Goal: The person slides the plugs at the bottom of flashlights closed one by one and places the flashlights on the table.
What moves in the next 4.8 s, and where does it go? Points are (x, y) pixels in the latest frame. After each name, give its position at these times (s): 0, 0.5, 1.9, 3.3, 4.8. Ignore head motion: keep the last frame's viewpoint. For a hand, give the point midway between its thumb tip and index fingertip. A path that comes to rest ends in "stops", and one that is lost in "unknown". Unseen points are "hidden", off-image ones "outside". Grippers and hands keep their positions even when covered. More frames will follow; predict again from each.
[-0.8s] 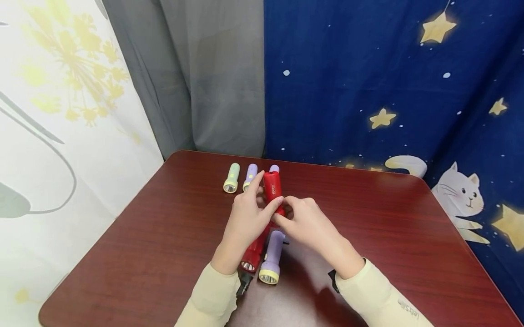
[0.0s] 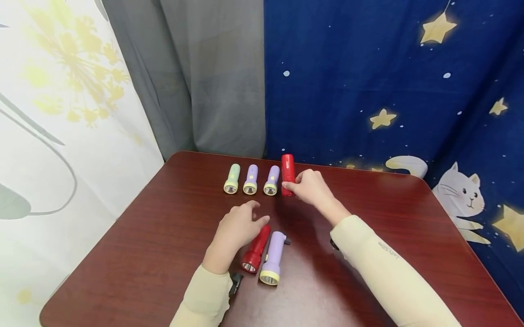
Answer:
red flashlight: (256, 249) (256, 249) (259, 250) (254, 240) (307, 237)
left hand: (259, 214) (260, 231) (255, 241) (248, 226) (293, 217)
right hand: (284, 188) (285, 184) (287, 188) (290, 217) (297, 209)

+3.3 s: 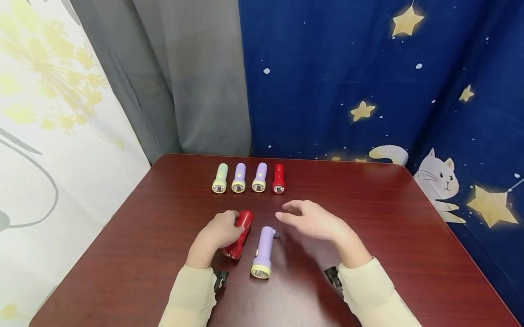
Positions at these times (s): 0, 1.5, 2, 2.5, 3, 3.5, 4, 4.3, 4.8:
red flashlight: (239, 234) (280, 222) (280, 222) (279, 222) (277, 222) (277, 220) (275, 218) (269, 212) (269, 209)
left hand: (236, 222) (277, 210) (281, 213) (279, 213) (278, 213) (277, 212) (273, 209) (266, 202) (265, 198)
right hand: (276, 211) (280, 203) (279, 202) (278, 205) (278, 206) (277, 207) (275, 202) (274, 206) (261, 227)

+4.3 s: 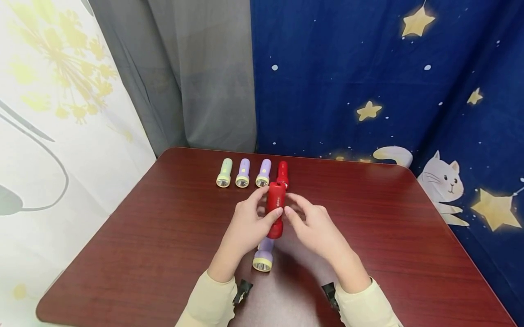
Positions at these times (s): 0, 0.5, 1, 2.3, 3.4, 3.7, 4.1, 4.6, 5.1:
red flashlight: (275, 210) (275, 207) (276, 208) (305, 162) (300, 177) stops
purple flashlight with yellow rim: (264, 249) (264, 249) (264, 249) (264, 249) (266, 247) (266, 247) (265, 247) (266, 227) (264, 216)
left hand: (272, 199) (271, 196) (271, 197) (267, 225) (267, 237) (268, 236) (267, 233) (262, 212) (258, 202)
right hand: (280, 204) (266, 224) (268, 226) (298, 176) (296, 183) (297, 183) (298, 186) (291, 188) (268, 205)

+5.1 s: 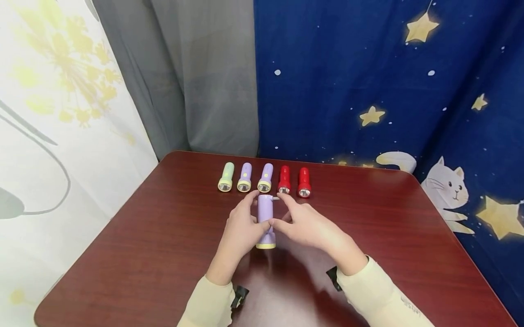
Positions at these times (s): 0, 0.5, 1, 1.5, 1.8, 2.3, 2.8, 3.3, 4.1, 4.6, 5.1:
purple flashlight with yellow rim: (265, 222) (278, 226) (279, 229) (279, 226) (276, 227) (275, 229) (276, 230) stops
left hand: (260, 207) (272, 210) (272, 207) (275, 210) (276, 210) (276, 212) (276, 214) (276, 215) stops
right hand: (269, 210) (277, 209) (274, 213) (275, 210) (272, 211) (271, 214) (271, 216) (272, 217) (274, 220) stops

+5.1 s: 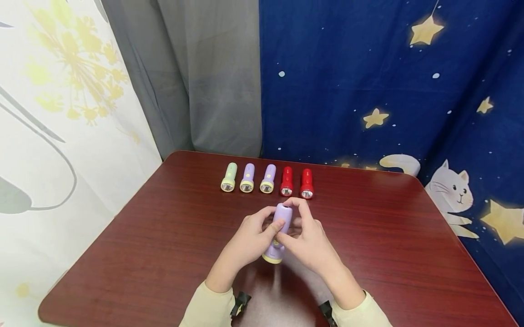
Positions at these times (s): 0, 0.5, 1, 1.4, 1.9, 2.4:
purple flashlight with yellow rim: (278, 233) (274, 227) (273, 222) (298, 191) (324, 178) (323, 186)
left hand: (280, 218) (272, 212) (269, 207) (267, 207) stops
right hand: (275, 221) (270, 222) (267, 238) (292, 203) (320, 187) (322, 191)

